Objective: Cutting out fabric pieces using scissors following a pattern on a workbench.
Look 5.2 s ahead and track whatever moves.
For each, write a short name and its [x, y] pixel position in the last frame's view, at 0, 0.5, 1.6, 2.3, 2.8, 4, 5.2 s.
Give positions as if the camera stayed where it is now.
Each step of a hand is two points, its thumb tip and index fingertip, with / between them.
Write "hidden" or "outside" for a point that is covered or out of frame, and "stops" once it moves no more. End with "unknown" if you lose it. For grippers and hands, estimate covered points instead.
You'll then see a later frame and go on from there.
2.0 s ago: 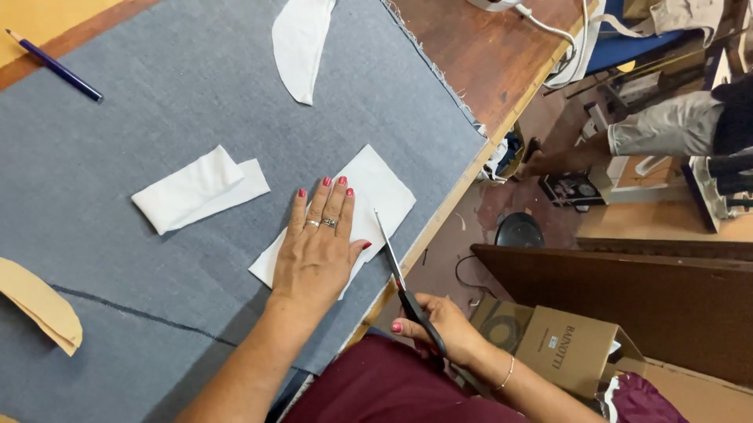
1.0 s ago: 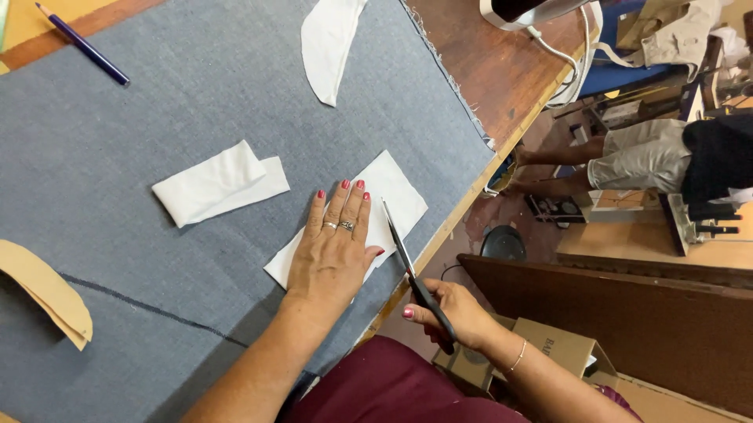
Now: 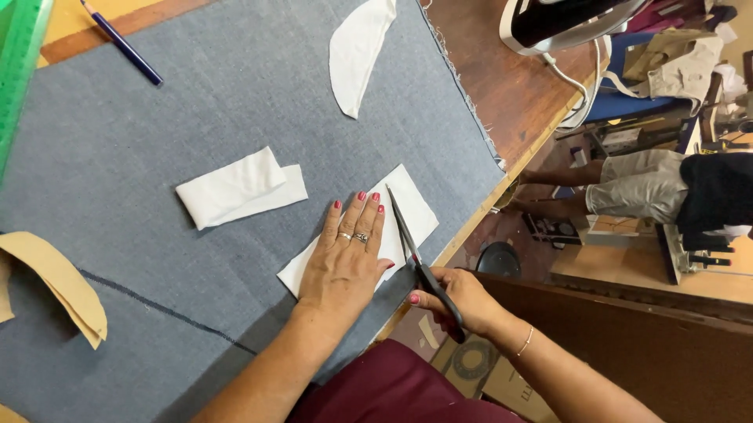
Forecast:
black-handled scissors: [420, 264] [421, 250] [475, 209] [468, 148] [451, 155] [432, 142] [417, 161]
wedge-shaped white fabric offcut: hidden [414, 203] [475, 181] stops
left hand: [390, 262]/[381, 209] [389, 265]/[381, 211] [363, 321]/[331, 258] [431, 298]/[416, 285] [393, 272]/[390, 257] [392, 263]/[375, 246] [389, 266]/[374, 247]
right hand: [407, 297]/[425, 301] [407, 287]/[427, 290] [480, 246]/[472, 200] [498, 149]/[484, 143] [482, 181]/[473, 152] [460, 156]/[445, 130] [444, 182]/[436, 147]

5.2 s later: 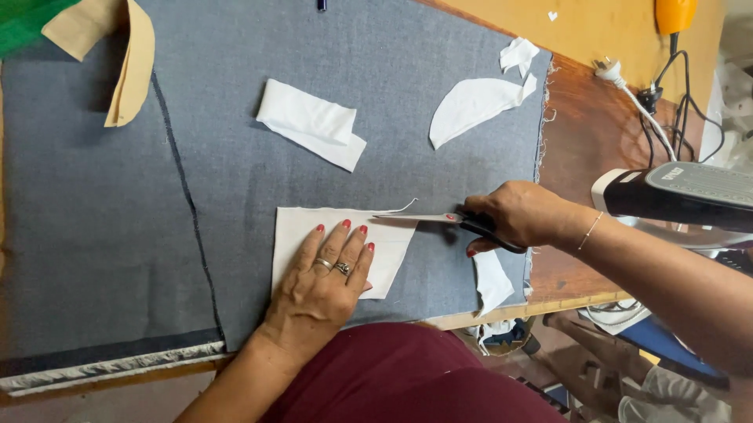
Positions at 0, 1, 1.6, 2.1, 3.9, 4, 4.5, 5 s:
black-handled scissors: [458, 219] [435, 213] [423, 212] [409, 211] outside outside outside [476, 404]
wedge-shaped white fabric offcut: [492, 282] [492, 282] [492, 282] [492, 282] [492, 282] [492, 282] [489, 283] [617, 376]
left hand: [369, 279]/[371, 247] [342, 279]/[329, 239] [342, 278]/[327, 239] [341, 277]/[325, 239] [388, 179]/[404, 173] [423, 190]/[439, 192] [473, 254]/[482, 254] [596, 388]/[637, 367]
right hand: [468, 252]/[482, 219] [451, 240]/[457, 216] [434, 243]/[441, 214] [425, 241]/[430, 212] outside outside outside unknown

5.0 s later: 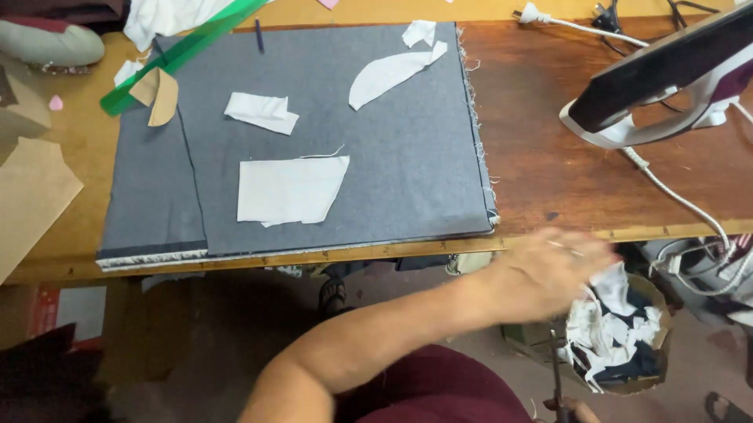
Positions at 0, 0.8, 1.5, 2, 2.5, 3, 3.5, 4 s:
black-handled scissors: [489, 371] [437, 267] [438, 193] [417, 171] [411, 171] [412, 169] [396, 170] [389, 166]
wedge-shaped white fabric offcut: [609, 286] [421, 261] hidden hidden hidden hidden hidden hidden
left hand: [581, 301]/[613, 259] [295, 207]/[273, 171] [308, 218]/[301, 198] [317, 218]/[306, 194] [314, 217]/[303, 194] stops

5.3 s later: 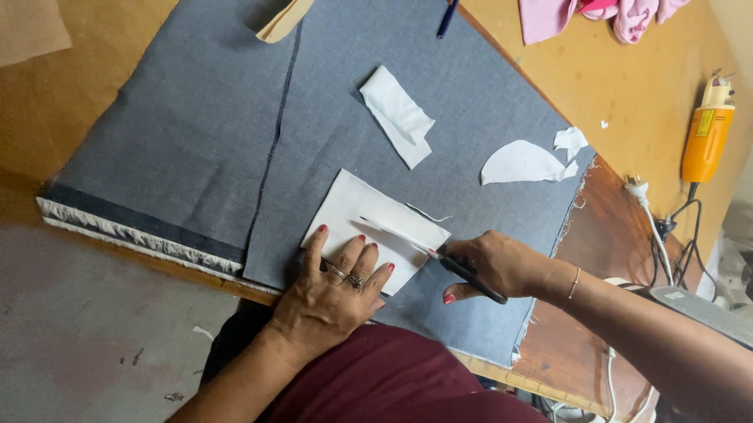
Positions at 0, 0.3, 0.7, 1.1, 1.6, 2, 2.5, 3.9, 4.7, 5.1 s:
black-handled scissors: [438, 256] [438, 252] [427, 246] [413, 241] [407, 235] [446, 305] [495, 340] [459, 304] [455, 298] [455, 297]
left hand: [381, 297]/[389, 266] [381, 297]/[389, 268] [381, 296]/[389, 266] [384, 294]/[388, 267] [382, 298]/[388, 266] [384, 302]/[391, 270] [418, 232]/[417, 233] [393, 294]/[390, 290] [388, 317]/[378, 291] [386, 318]/[377, 292]
right hand: [444, 302]/[458, 274] [444, 298]/[462, 271] [435, 292]/[427, 256] [420, 289]/[420, 254] [412, 271]/[423, 253] [449, 355]/[461, 319] [486, 373]/[500, 371] [461, 343]/[467, 322] [461, 333]/[468, 314] [459, 334]/[469, 316]

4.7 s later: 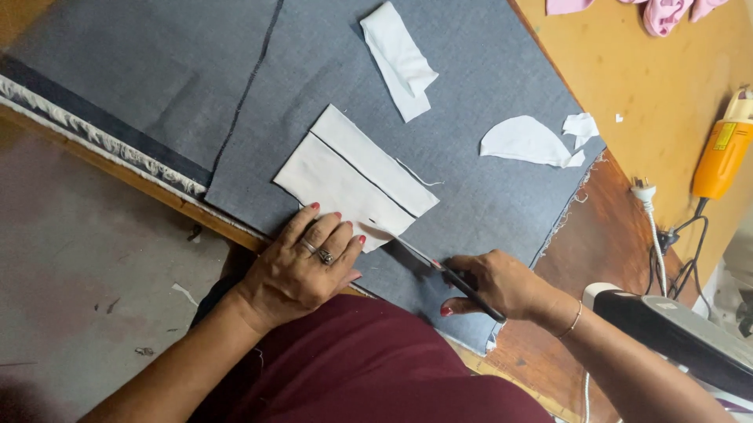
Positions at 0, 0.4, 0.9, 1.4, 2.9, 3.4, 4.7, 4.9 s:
black-handled scissors: [440, 268] [440, 267] [427, 259] [408, 246] [376, 209] [463, 284] outside outside
notched white fabric strip: hidden hidden hidden hidden [335, 213] [361, 233] outside outside
left hand: [365, 266]/[357, 238] [363, 268]/[357, 239] [358, 265]/[353, 240] [356, 261]/[351, 238] [333, 241]/[315, 199] [329, 204]/[327, 215] [417, 166]/[417, 167] [422, 173]/[421, 166]
right hand: [441, 303]/[451, 287] [439, 303]/[452, 288] [424, 295]/[441, 280] [408, 286]/[424, 271] [373, 250]/[390, 233] [440, 333]/[442, 297] outside outside

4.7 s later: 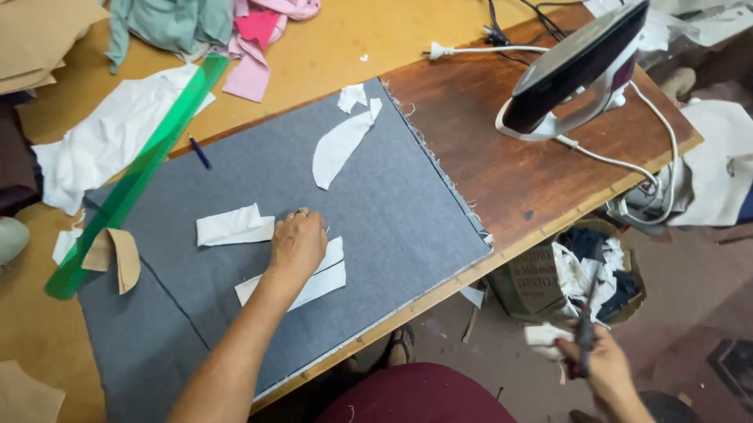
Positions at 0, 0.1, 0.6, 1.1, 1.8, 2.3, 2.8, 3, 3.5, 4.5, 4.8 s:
black-handled scissors: [585, 320] [672, 296] [615, 345] [581, 384] outside outside [614, 344] [591, 314] [464, 367] [417, 331] [402, 346]
notched white fabric strip: [548, 338] [627, 297] hidden hidden hidden hidden hidden hidden hidden hidden hidden
curved white fabric scrap: [340, 146] [340, 146] [353, 129] [417, 198] [523, 312] hidden hidden hidden hidden hidden hidden
left hand: [318, 230]/[319, 231] [324, 230]/[317, 229] [337, 152]/[330, 146] unknown
right hand: [559, 339]/[571, 324] [636, 297]/[665, 295] [608, 331]/[622, 330] [562, 394]/[570, 395] [552, 421]/outside outside [598, 354]/[598, 351] [565, 335]/[570, 332] [443, 403]/[449, 374] [421, 356]/[410, 338] [383, 375]/[390, 357]

